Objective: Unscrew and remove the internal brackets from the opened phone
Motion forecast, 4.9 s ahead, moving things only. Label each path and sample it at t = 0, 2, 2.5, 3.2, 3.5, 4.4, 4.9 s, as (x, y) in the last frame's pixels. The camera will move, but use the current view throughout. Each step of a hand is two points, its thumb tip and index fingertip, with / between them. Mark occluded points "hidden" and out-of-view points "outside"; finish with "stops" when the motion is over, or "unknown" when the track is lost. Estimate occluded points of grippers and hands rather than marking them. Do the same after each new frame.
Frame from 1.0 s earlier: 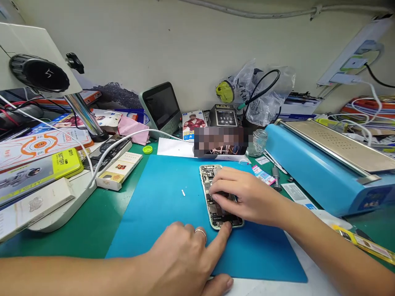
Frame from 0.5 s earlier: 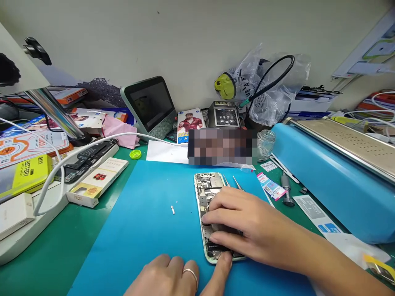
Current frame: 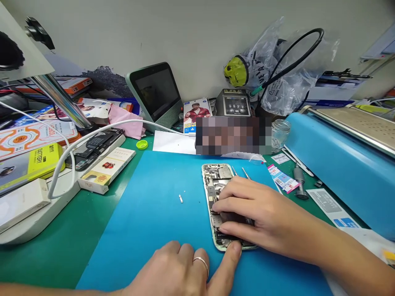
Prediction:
small square metal bracket: hidden hidden hidden hidden (216, 206) (182, 219) (182, 222)
left hand: (206, 264)/(232, 240) (206, 265)/(229, 241) (206, 261)/(231, 242) outside/(233, 241) outside/(232, 241) outside/(213, 267) outside/(232, 247)
right hand: (218, 222)/(214, 217) (222, 216)/(216, 220) (224, 216)/(218, 221) (225, 216)/(211, 218) (227, 205)/(210, 206) (195, 227)/(179, 222) (228, 221)/(227, 235)

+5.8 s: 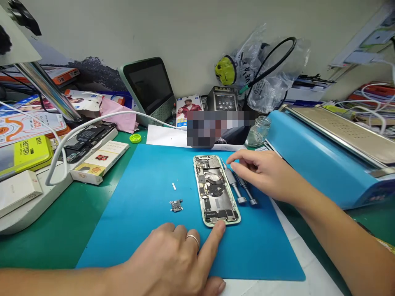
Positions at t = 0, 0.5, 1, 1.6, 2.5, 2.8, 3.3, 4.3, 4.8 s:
grey precision screwdriver: (233, 183) (233, 183) (233, 183) (233, 183) (233, 183) (232, 183) (262, 222) (277, 190) (247, 186)
left hand: (219, 281)/(221, 225) (211, 272)/(221, 226) (210, 274)/(219, 225) (211, 275)/(220, 228) (213, 274)/(220, 226) (211, 274)/(219, 227) (220, 277)/(223, 224) (219, 275)/(221, 221) unknown
right hand: (231, 164)/(227, 167) (232, 169)/(231, 173) (233, 169)/(238, 175) (232, 167)/(237, 174) (230, 163)/(230, 168) (241, 195)/(238, 192) (293, 249)/(283, 247) (262, 198)/(285, 165) (242, 195)/(269, 163)

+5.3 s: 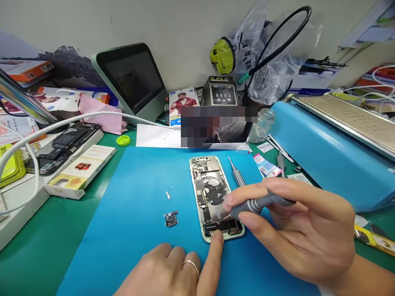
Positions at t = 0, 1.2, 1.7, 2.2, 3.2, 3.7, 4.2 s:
grey precision screwdriver: (253, 206) (234, 220) (229, 226) (234, 213) (236, 213) (239, 205) (250, 198)
right hand: (239, 212)/(260, 177) (233, 227)/(237, 199) (235, 233)/(232, 227) (238, 217)/(234, 193) (240, 219)/(237, 191) (231, 211)/(232, 175) (240, 205)/(244, 171)

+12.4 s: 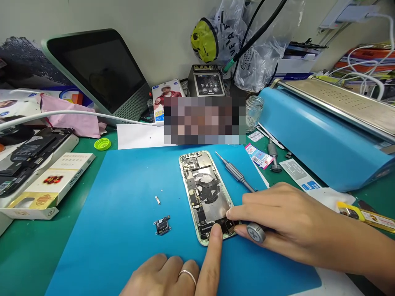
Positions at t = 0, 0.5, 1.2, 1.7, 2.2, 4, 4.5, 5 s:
oblong black and silver phone part: (226, 224) (226, 225) (222, 211) (140, 171) (141, 175) stops
grey precision screwdriver: (252, 229) (244, 230) (245, 217) (151, 167) (246, 148) (239, 201) (222, 267) (269, 172)
right hand: (246, 220)/(227, 221) (239, 225)/(222, 222) (234, 218)/(221, 205) (145, 171)/(146, 167) (245, 142)/(211, 149) (230, 187)/(212, 189) (206, 237)/(200, 238) (247, 172)/(229, 172)

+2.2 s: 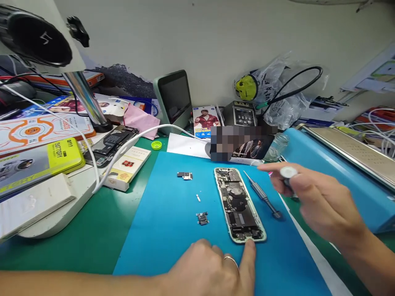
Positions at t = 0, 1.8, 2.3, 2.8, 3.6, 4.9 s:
grey precision screwdriver: (286, 176) (274, 213) (260, 256) (297, 197) (292, 176) (264, 194)
left hand: outside/(252, 242) outside/(247, 250) unknown
right hand: (289, 172)/(257, 171) (264, 202)/(253, 199) (245, 235)/(236, 237) (279, 194)/(265, 191) (291, 170)/(278, 176) (274, 215)/(258, 212)

